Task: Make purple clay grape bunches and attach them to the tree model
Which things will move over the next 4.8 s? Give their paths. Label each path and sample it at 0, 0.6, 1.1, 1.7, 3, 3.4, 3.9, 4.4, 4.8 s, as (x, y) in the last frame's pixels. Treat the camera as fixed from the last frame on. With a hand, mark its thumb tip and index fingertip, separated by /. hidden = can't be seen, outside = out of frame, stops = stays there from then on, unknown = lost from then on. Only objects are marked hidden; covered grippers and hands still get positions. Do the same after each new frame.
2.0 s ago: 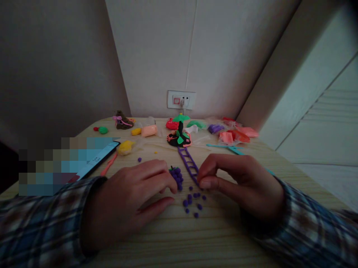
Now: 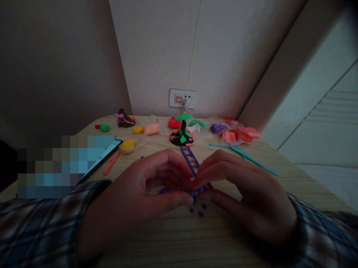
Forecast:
small purple clay grape bunch: (192, 194) (193, 192) (194, 194) (180, 174) (188, 191) (190, 192) (191, 196) (185, 181) (185, 183)
left hand: (190, 200)/(193, 188) (197, 197)/(198, 184) (194, 197)/(194, 201) (179, 178)/(184, 176) (190, 200)/(194, 192) (194, 204)/(194, 194) (196, 208)/(200, 200) (186, 185)/(191, 184) (186, 189)/(193, 185)
right hand: (195, 192)/(190, 195) (188, 194)/(189, 193) (188, 192)/(206, 196) (203, 178)/(224, 179) (202, 182)/(200, 189) (193, 193)/(197, 198) (192, 192)/(201, 202) (204, 186)/(199, 198) (205, 204)/(199, 213)

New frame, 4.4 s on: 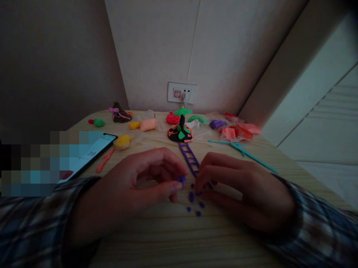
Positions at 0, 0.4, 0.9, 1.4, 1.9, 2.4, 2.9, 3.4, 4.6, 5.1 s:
small purple clay grape bunch: (182, 180) (182, 182) (187, 191) (187, 196) (185, 189) (184, 187) (186, 190) (188, 196) (184, 185) (189, 193)
tiny purple clay ball: (199, 214) (198, 212) (194, 198) hidden hidden hidden hidden hidden hidden hidden
tiny purple clay ball: (189, 209) (189, 209) (189, 209) (189, 209) (189, 209) (189, 209) (193, 195) hidden hidden hidden
tiny purple clay ball: (202, 205) (202, 205) (202, 205) (202, 205) (202, 205) (202, 205) (202, 205) hidden (202, 203) (194, 195)
left hand: (183, 184)/(189, 184) (183, 188)/(191, 184) (191, 200)/(192, 191) (192, 211)/(195, 202) (187, 199)/(193, 193) (187, 200)/(189, 187) (192, 204)/(182, 191) (196, 207)/(184, 200) (189, 187)/(195, 187) (187, 202)/(195, 189)
right hand: (203, 184)/(197, 197) (203, 203)/(197, 212) (193, 193)/(196, 200) (188, 194)/(196, 201) (197, 196)/(193, 207) (193, 199)/(189, 212) (191, 189)/(194, 194) (190, 192)/(181, 192) (204, 195)/(199, 206) (190, 194)/(191, 199)

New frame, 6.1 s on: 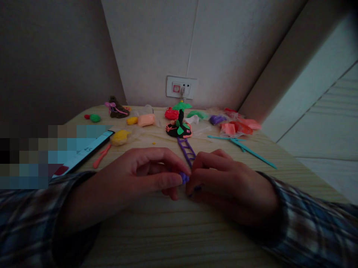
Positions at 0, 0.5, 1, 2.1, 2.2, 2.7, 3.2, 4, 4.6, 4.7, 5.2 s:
left hand: (184, 180)/(194, 181) (185, 175)/(194, 181) (183, 189)/(190, 180) (188, 189)/(191, 183) (186, 187)/(189, 183) (185, 180)/(190, 178) (181, 184)/(193, 176) (186, 189)/(189, 179) (191, 194)/(194, 180) (191, 191)/(193, 180) (189, 188)/(192, 178)
right hand: (195, 186)/(188, 196) (191, 183)/(187, 195) (190, 181)/(193, 188) (185, 186)/(194, 188) (188, 185)/(196, 184) (201, 183)/(196, 190) (201, 180)/(195, 190) (191, 182)/(190, 187) (191, 180)/(191, 182) (191, 181)/(191, 184) (191, 180)/(195, 182)

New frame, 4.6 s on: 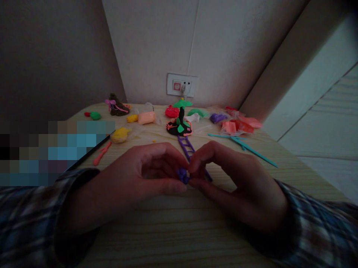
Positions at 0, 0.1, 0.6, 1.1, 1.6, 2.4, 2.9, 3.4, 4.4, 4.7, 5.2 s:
small purple clay grape bunch: (183, 175) (182, 175) (182, 175) (184, 177) (186, 179) (185, 177) (186, 181) (188, 185) (190, 199) stops
left hand: (191, 191)/(194, 177) (191, 188)/(193, 177) (190, 186)/(192, 175) (193, 193)/(197, 178) (194, 191)/(196, 175) (187, 185)/(194, 174) (193, 192)/(192, 180) (190, 199)/(199, 190) (181, 176)/(188, 174) (173, 174)/(177, 180) (169, 187)/(161, 183)
right hand: (191, 177)/(191, 179) (191, 179)/(191, 181) (192, 177)/(195, 179) (190, 177)/(199, 181) (192, 177)/(204, 178) (197, 170)/(192, 177) (185, 186)/(189, 191) (190, 183)/(200, 187) (190, 195)/(185, 197) (194, 195)/(185, 201) (202, 173)/(190, 185)

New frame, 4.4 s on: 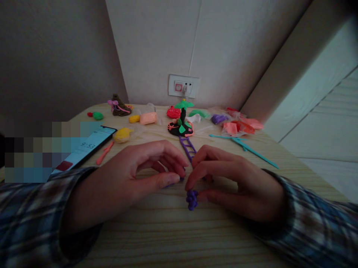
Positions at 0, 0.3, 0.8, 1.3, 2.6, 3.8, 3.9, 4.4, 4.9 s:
small purple clay grape bunch: (192, 199) (192, 203) (191, 201) (192, 205) (187, 207) stops
purple clay lump: (164, 182) (164, 182) (164, 182) (164, 182) (164, 182) (182, 191) (183, 189) (184, 196) (165, 178)
left hand: (183, 176)/(190, 174) (174, 173)/(179, 179) (171, 187)/(163, 183) (163, 181)/(158, 189) (165, 185)/(142, 185) (175, 192)/(183, 194) (173, 191)/(184, 195) (192, 203)/(192, 193) (156, 179)/(178, 193)
right hand: (191, 194)/(187, 197) (196, 195)/(186, 201) (204, 173)/(191, 185) (192, 199)/(189, 200) (196, 188)/(205, 196) (191, 185)/(192, 190) (190, 188)/(191, 188) (187, 186)/(200, 195) (194, 174)/(197, 183)

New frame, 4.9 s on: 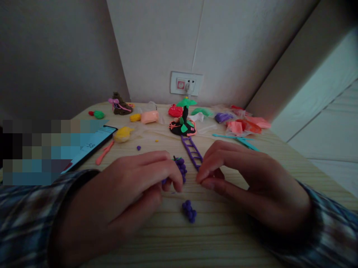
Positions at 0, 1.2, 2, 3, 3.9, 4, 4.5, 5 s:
small purple clay grape bunch: (189, 211) (187, 199) (186, 201) (186, 201) (186, 201) (186, 201) (187, 188) (188, 186)
purple clay lump: (166, 182) hidden (176, 179) (185, 200) (173, 190) (171, 188) (161, 180) (159, 181)
left hand: (157, 182)/(179, 198) (185, 204)/(188, 199) (179, 186)/(203, 179) (210, 221)/(213, 168) (185, 184)/(193, 180) (188, 183)/(195, 177) (190, 192)/(191, 186) (183, 193)/(193, 187)
right hand: (196, 177)/(200, 187) (191, 200)/(209, 211) (194, 189)/(198, 200) (195, 196)/(197, 207) (191, 180)/(200, 184) (193, 180)/(197, 182) (199, 170)/(204, 175) (197, 174)/(200, 185)

